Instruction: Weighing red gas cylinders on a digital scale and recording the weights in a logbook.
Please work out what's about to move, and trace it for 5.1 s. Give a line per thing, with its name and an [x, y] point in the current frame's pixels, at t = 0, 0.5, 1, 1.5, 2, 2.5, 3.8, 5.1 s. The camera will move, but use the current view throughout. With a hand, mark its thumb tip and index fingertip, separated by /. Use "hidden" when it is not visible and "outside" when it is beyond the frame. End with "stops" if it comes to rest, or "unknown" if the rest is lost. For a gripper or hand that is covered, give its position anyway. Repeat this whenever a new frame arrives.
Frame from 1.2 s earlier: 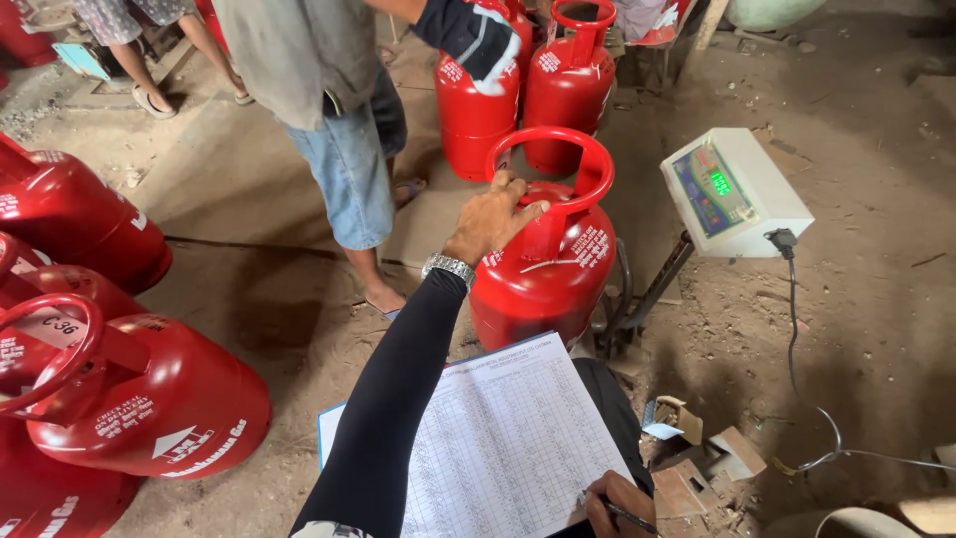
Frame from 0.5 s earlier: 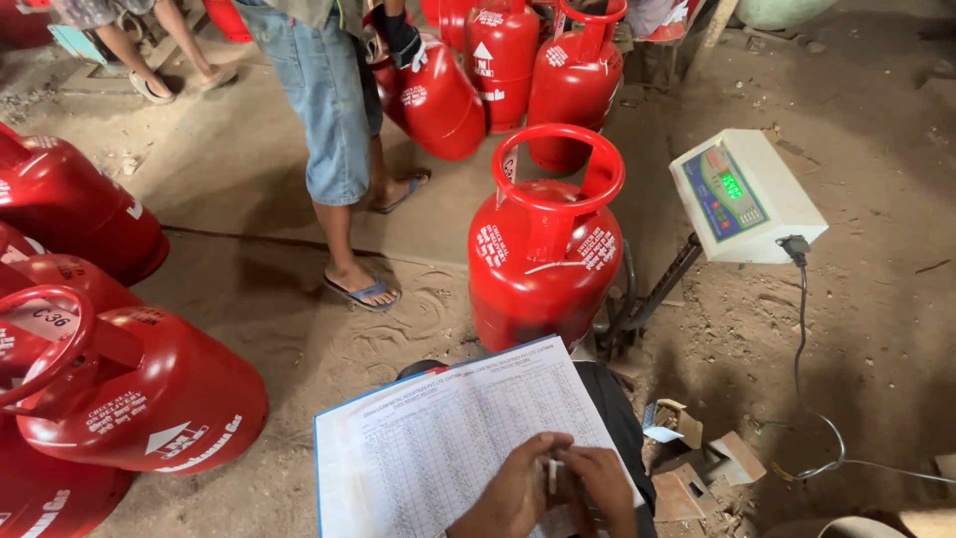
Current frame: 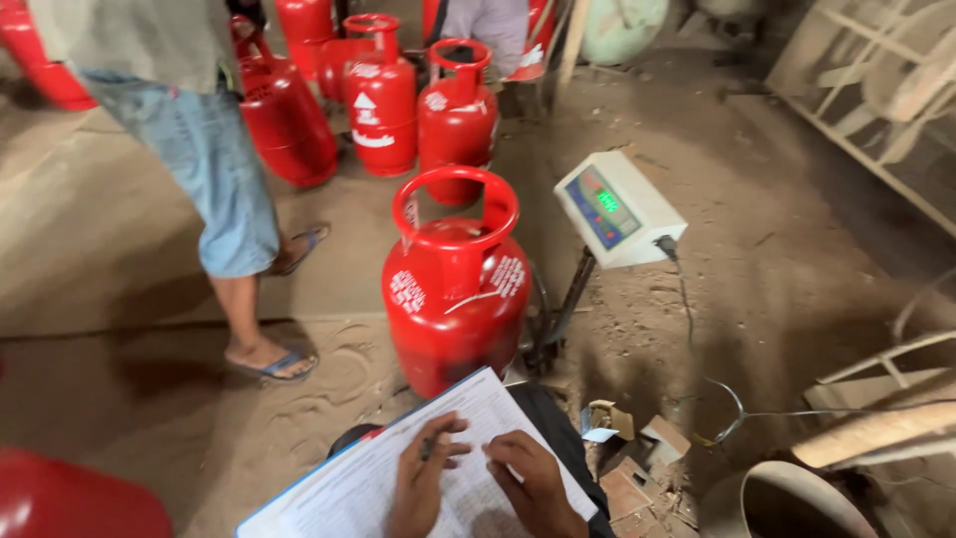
black and yellow pen: [427, 447] [430, 441] [436, 437] [416, 459] [570, 515] [553, 529] outside outside
open logbook with blue cover: [426, 478] [432, 460] [415, 485] [402, 520] [418, 499] [412, 523] [422, 507] [415, 505]
red gas cylinder: [454, 303] [453, 303] [453, 304] [290, 141] stops
left hand: [444, 436]/[460, 419] [443, 428]/[450, 431] [449, 428]/[453, 437] [426, 436]/[451, 431] [478, 483]/[494, 482] [468, 506]/[472, 497] outside outside
right hand: [488, 467]/[490, 456] [501, 300]/[504, 297] [500, 275]/[503, 277] [487, 433]/[486, 426] [548, 504]/[561, 501] outside/[546, 476] outside outside

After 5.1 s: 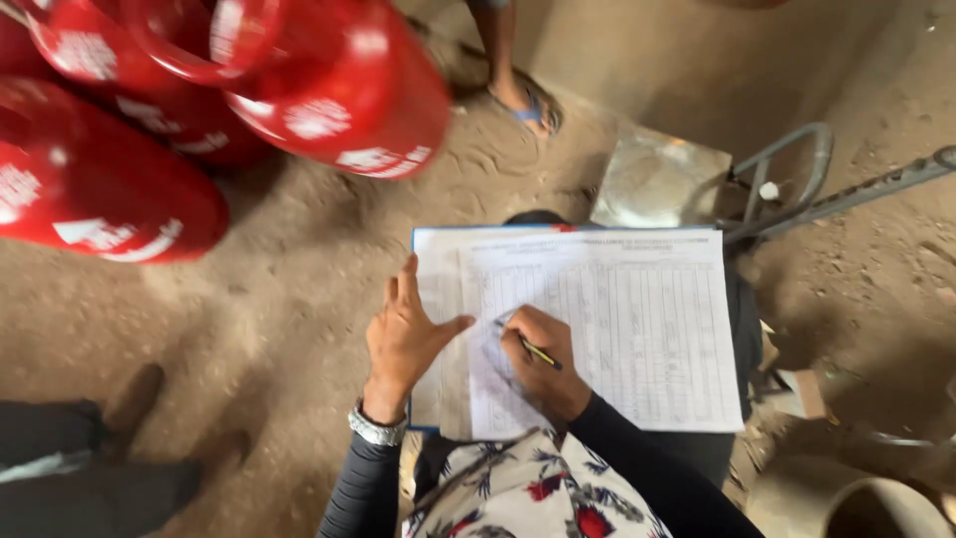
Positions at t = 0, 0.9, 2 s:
left hand: [470, 322]/[406, 254] [729, 88]/[743, 12] [865, 76]/[816, 65]

